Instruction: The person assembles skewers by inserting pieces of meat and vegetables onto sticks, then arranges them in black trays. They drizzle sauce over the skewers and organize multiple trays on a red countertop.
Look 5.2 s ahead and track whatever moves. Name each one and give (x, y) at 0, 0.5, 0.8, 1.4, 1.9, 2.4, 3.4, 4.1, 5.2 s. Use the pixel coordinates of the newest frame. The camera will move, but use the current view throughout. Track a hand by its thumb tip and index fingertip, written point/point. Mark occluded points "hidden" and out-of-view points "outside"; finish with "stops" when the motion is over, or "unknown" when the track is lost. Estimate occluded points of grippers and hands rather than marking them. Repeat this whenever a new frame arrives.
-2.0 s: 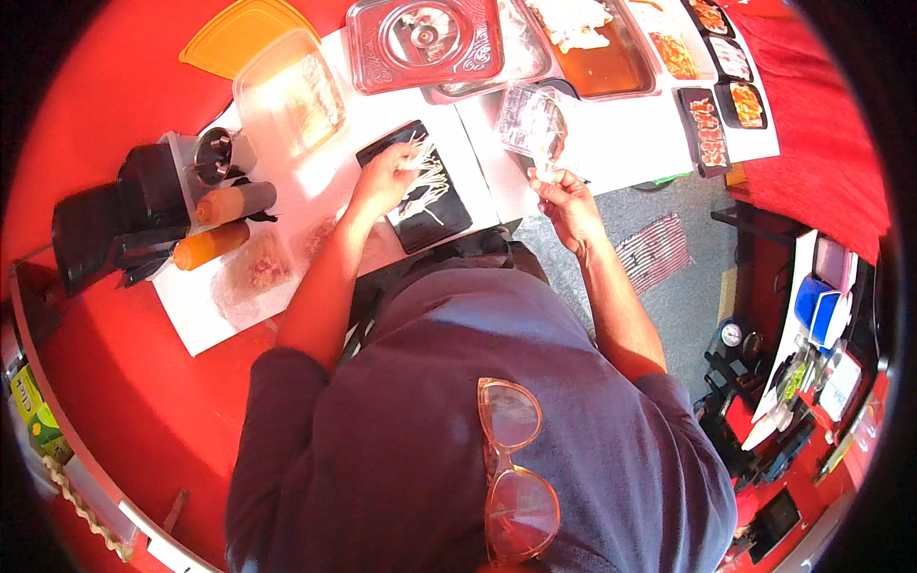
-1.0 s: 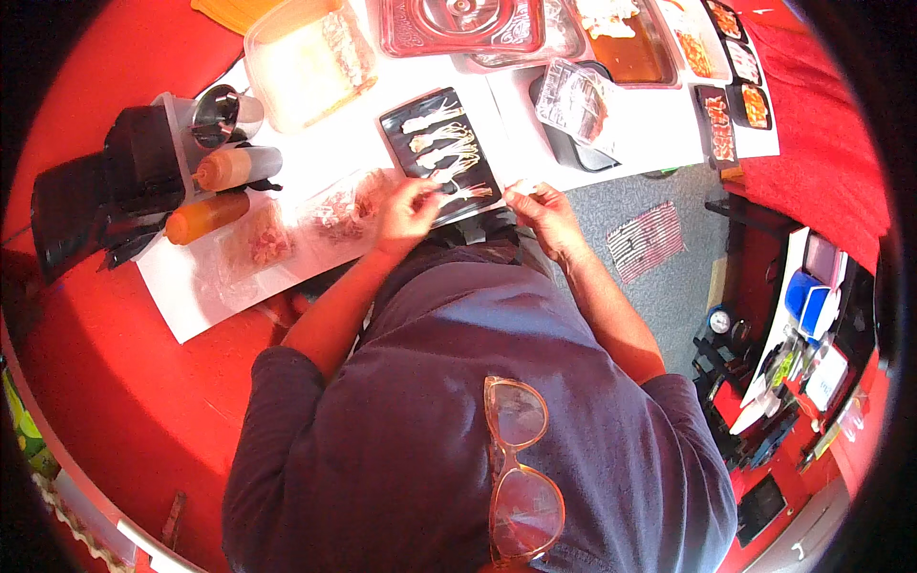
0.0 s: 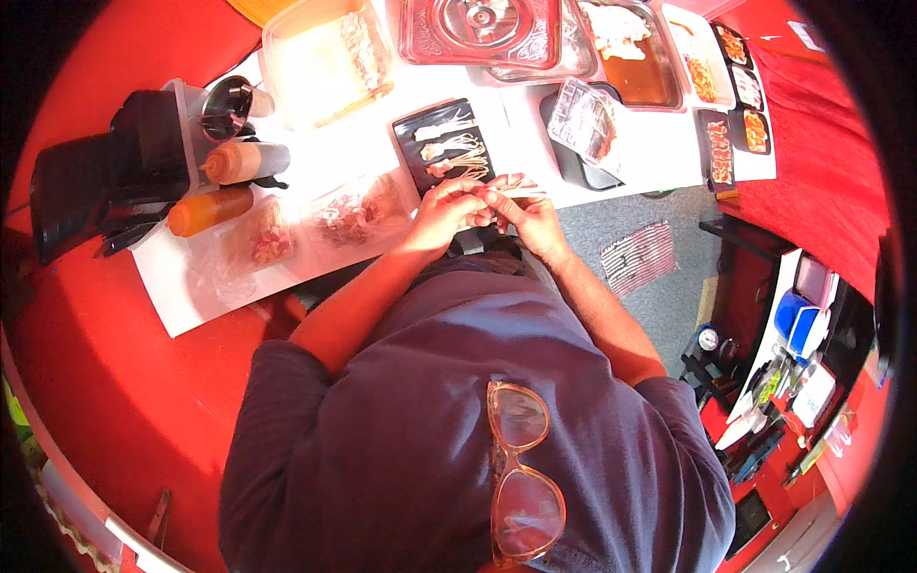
squeeze bottle of dark sauce: (246, 160) (246, 160) (246, 160) (246, 160) (246, 160) (246, 160) (246, 160) (246, 160) (395, 223)
meat-wrapped enoki roll: (494, 188) (456, 156) (439, 100) (414, 155) (461, 192) stops
left hand: (480, 201)/(485, 190) (443, 167)/(444, 156) (431, 110)/(424, 99) (394, 170)/(392, 166) (445, 203)/(441, 193) (450, 202)/(447, 194) (437, 153)/(436, 146) (305, 188)/(266, 194) (417, 224)/(409, 188)
right hand: (491, 196)/(491, 195) (459, 148)/(450, 154) (466, 103)/(473, 90) (456, 190)/(441, 175) (477, 202)/(469, 187) (471, 202)/(465, 192) (452, 166)/(447, 153) (499, 169)/(493, 160) (538, 204)/(536, 198)

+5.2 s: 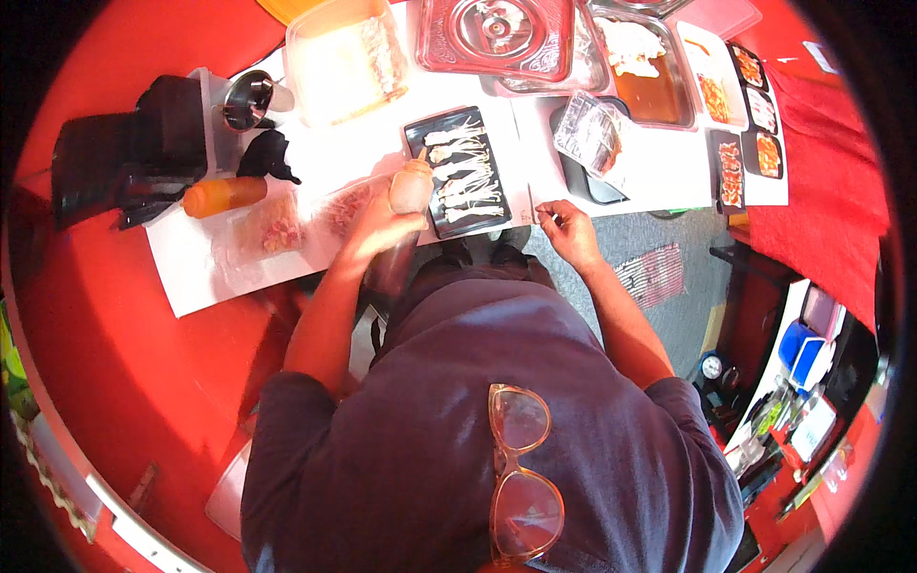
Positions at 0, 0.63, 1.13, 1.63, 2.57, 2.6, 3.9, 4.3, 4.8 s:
squeeze bottle of dark sauce: (401, 222) (411, 245) (430, 288) (435, 288) (443, 263) (444, 265) (438, 258) (415, 255) (404, 237)
left hand: (422, 224)/(418, 189) (432, 244)/(410, 226) (454, 281)/(426, 272) (456, 279)/(423, 272) (464, 252)/(428, 240) (466, 253)/(429, 240) (460, 261)/(435, 247) (422, 268)/(414, 234) (413, 251)/(399, 222)
right hand: (543, 215)/(542, 209) (577, 229)/(576, 221) (581, 230)/(579, 221) (588, 235)/(586, 225) (583, 243)/(581, 232) (582, 244)/(580, 233) (499, 213)/(507, 211) (504, 209)/(502, 213) (508, 207)/(504, 209)

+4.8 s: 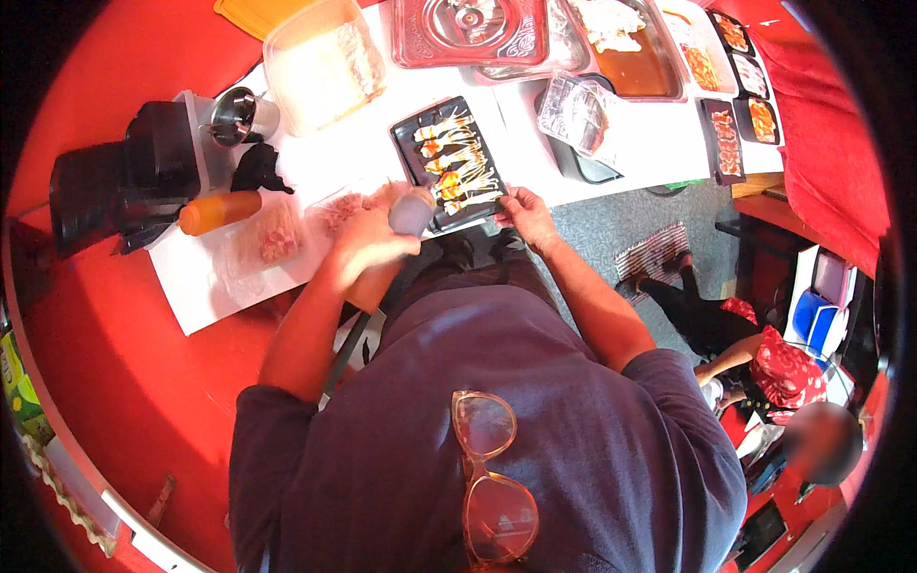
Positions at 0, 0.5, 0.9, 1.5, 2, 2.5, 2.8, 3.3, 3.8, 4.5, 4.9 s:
black plastic tray: (450, 163) (449, 170) (471, 166) (702, 183) (689, 150) stops
squeeze bottle of dark sauce: (398, 235) (406, 197) (299, 182) (282, 151) (274, 150) stops
meat-wrapped enoki roll: (471, 201) (475, 206) (493, 211) (690, 229) (680, 183) (691, 171) (691, 171) hidden hidden hidden hidden
meat-wrapped enoki roll: (467, 188) (470, 193) (482, 196) (693, 213) (681, 170) (688, 160) (688, 160) hidden hidden hidden hidden
left hand: (408, 248)/(393, 221) (415, 234)/(401, 195) (318, 179)/(289, 167) (298, 140)/(244, 146) (309, 248)/(276, 243) (340, 268)/(340, 267) (261, 291)/(263, 292) (246, 263)/(244, 266) (242, 261)/(241, 263) (254, 251)/(266, 253) (275, 257)/(278, 250)
right hand: (502, 195)/(498, 198) (507, 201)/(503, 202) (525, 209)/(519, 211) (714, 236)/(708, 235) (696, 193)/(691, 189) (704, 189)/(696, 192) (620, 217)/(618, 219) (454, 205)/(457, 201) (476, 188)/(480, 184) (546, 139)/(543, 143) (341, 239)/(340, 229)

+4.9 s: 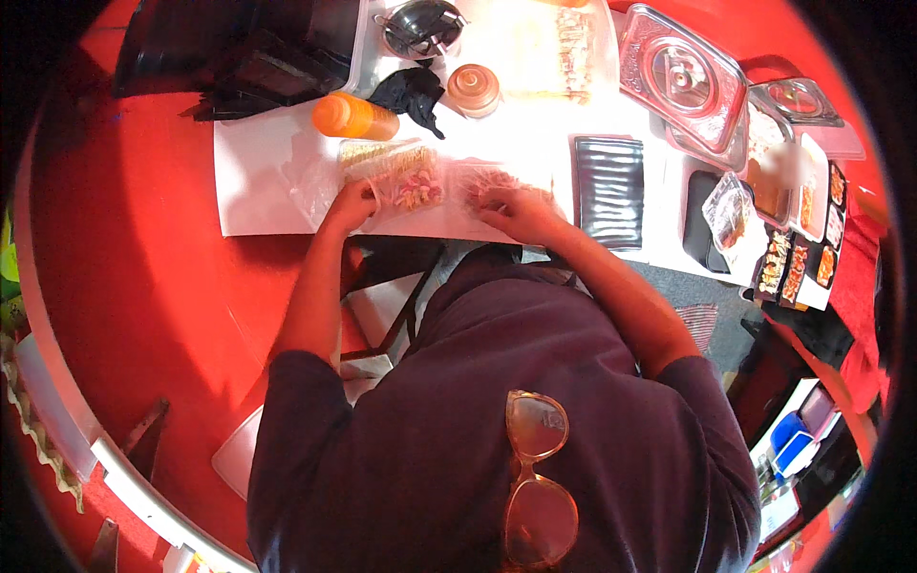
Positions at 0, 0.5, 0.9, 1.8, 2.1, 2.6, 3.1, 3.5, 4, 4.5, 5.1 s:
meat-wrapped enoki roll: hidden hidden hidden (344, 189) (469, 182) (613, 156) stops
left hand: (384, 194)/(387, 187) (385, 192)/(386, 182) (381, 193)/(382, 182) (332, 206)/(328, 203) (451, 199)/(452, 191) (595, 162)/(597, 154) (411, 177)/(409, 171) (387, 188)/(379, 183) (403, 200)/(392, 193) (397, 205)/(388, 189) (375, 193)/(372, 181)
right hand: (486, 213)/(483, 201) (436, 190)/(444, 192) (436, 190)/(444, 191) (579, 212)/(577, 208) (597, 227)/(597, 220) (636, 255)/(637, 248) (632, 238)/(631, 232) (535, 209)/(534, 200) (476, 205)/(474, 196) (432, 182)/(435, 183) (430, 173)/(433, 177)

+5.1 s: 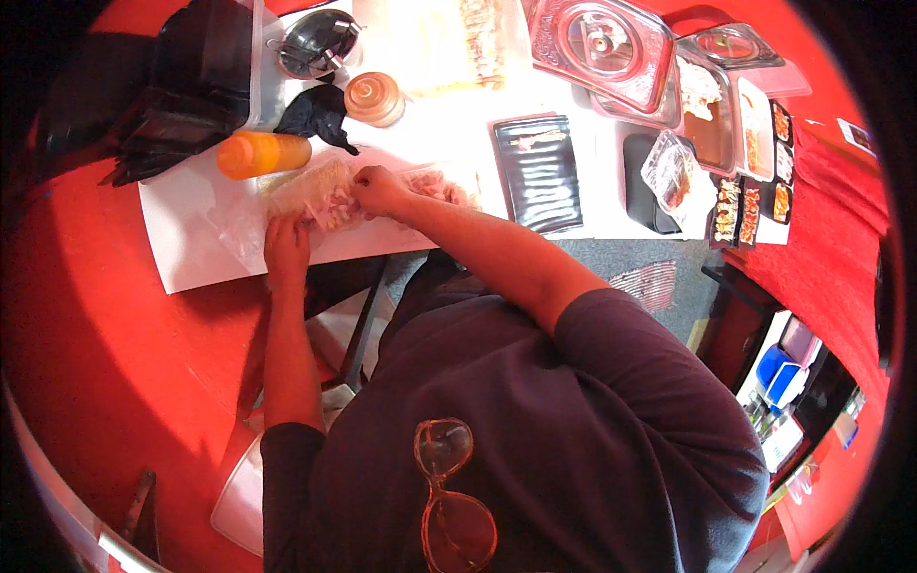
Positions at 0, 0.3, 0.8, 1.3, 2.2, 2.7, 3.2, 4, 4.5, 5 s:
meat-wrapped enoki roll: hidden hidden (301, 200) (287, 205) (544, 159) (536, 153) (542, 158) stops
left hand: (300, 224)/(295, 211) (300, 217)/(291, 203) (302, 215)/(291, 210) (279, 225)/(270, 222) (525, 170)/(527, 152) (520, 169)/(506, 152) (310, 214)/(305, 213) (329, 204)/(323, 206) (336, 203)/(332, 201) (304, 209)/(298, 204)
right hand: (352, 191)/(356, 194) (353, 188)/(357, 187) (396, 212)/(392, 202) (472, 200)/(471, 191) (573, 222)/(571, 211) (556, 168)/(550, 154) (426, 214)/(418, 203) (354, 198)/(368, 198) (360, 202)/(371, 201) (371, 185)/(380, 185)

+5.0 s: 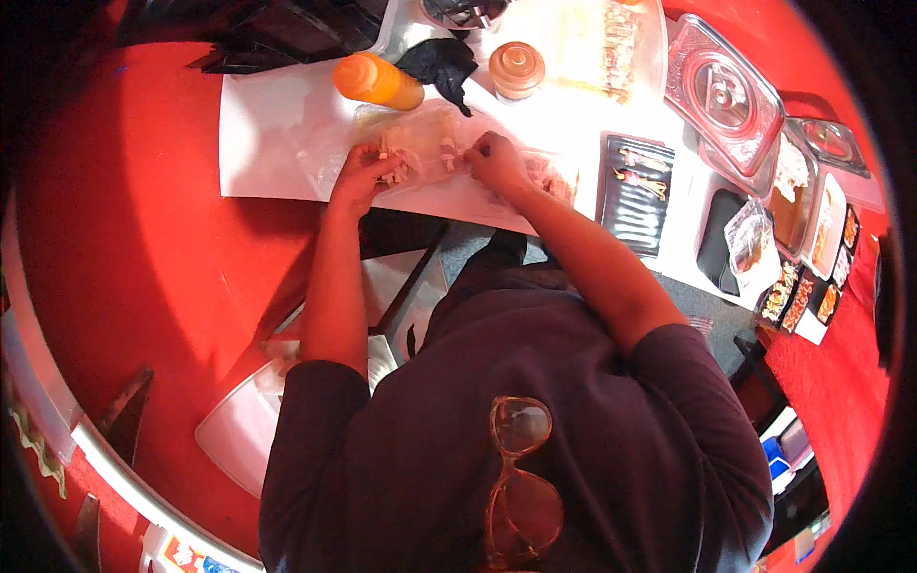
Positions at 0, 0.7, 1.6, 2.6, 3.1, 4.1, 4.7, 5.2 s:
clear plastic bag of enoki rolls: (413, 146) (411, 140) (382, 139) stops
meat-wrapped enoki roll: (391, 160) (352, 176) (562, 136) (636, 190) (636, 197) stops
small bunch of meat-wrapped enoki rolls: (394, 170) (355, 187) (553, 174) (666, 244) (670, 286) (628, 221) stops
left hand: (397, 154)/(389, 147) (349, 169)/(364, 154) (535, 161)/(536, 133) (614, 203)/(612, 193) (615, 203)/(622, 190) (611, 225)/(618, 211) (622, 202)/(620, 189) (611, 227)/(611, 212)
right hand: (469, 151)/(478, 154) (413, 180)/(396, 166) (560, 163)/(553, 156) (667, 250)/(663, 235) (665, 289)/(663, 287) (615, 224)/(613, 223) (638, 210)/(643, 200) (636, 228)/(636, 217)

